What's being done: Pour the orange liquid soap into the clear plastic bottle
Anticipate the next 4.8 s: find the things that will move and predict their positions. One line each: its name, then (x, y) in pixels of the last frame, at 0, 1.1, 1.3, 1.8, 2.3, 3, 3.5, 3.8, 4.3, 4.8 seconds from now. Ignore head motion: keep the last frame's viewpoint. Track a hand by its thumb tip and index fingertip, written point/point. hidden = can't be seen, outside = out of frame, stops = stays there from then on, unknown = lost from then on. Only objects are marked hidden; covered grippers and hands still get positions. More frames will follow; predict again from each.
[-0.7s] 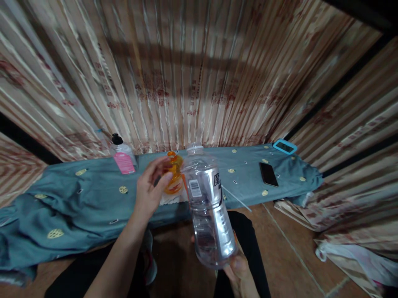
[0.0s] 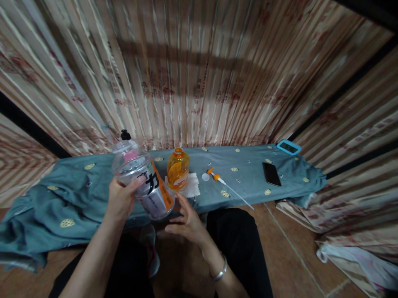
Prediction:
clear plastic bottle with silver and orange label: (144, 184) (137, 171) stops
orange soap bottle: (178, 170) (179, 169) (179, 167) (191, 164) (191, 167) (188, 168) stops
white tissue: (188, 187) (188, 187) (188, 187) (184, 191) (178, 159) (175, 203) (180, 194) (163, 237) (168, 212) (152, 209)
left hand: (144, 174)/(138, 164) (151, 178)/(115, 166) (146, 195)/(130, 190) (173, 181)/(174, 175) (175, 158)/(173, 158) (165, 199)/(166, 199) (176, 198)/(177, 198) (147, 171)/(168, 169) (175, 211)/(176, 193) (132, 203)/(133, 196)
right hand: (159, 235)/(171, 193) (163, 182)/(185, 158) (167, 178)/(181, 161) (181, 167)/(190, 160) (181, 176)/(192, 163) (171, 176)/(189, 163) (177, 200)/(176, 195) (170, 208)/(162, 218) (177, 200)/(162, 207) (151, 221)/(147, 210)

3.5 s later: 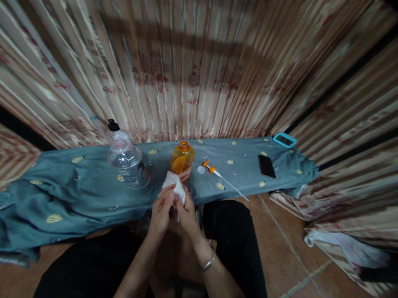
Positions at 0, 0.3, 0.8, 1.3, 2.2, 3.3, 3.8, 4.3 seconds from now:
orange soap bottle: (182, 161) (182, 161) (182, 161) (182, 161) (182, 161) (196, 149) (185, 154) (179, 162)
white tissue: (174, 187) (154, 231) (161, 205) (145, 202) (162, 218) (172, 183) (170, 182) (164, 182)
left hand: (170, 191)/(172, 191) (138, 164)/(162, 161) (169, 204)/(171, 186) (125, 196)/(126, 189) unknown
right hand: (172, 193)/(171, 188) (164, 201)/(156, 211) (171, 193)/(157, 200) (146, 214)/(142, 204) (159, 212)/(164, 222) (179, 161)/(200, 145) (170, 166)/(187, 151) (161, 174)/(189, 153)

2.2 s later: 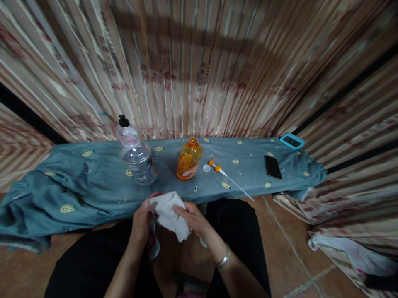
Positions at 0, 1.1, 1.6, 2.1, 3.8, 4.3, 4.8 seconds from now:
clear plastic bottle with silver and orange label: (138, 159) (138, 159) (138, 159) (138, 159) (215, 184) (215, 179) (210, 175)
orange soap bottle: (189, 160) (203, 147) (192, 152) (185, 160) stops
white tissue: (170, 213) (180, 179) (176, 178) stops
right hand: (165, 207)/(169, 218) (185, 158)/(206, 143) (176, 163)/(193, 149) (167, 171)/(195, 151) (233, 212)/(209, 204) (232, 205)/(213, 189) (227, 199)/(216, 196)

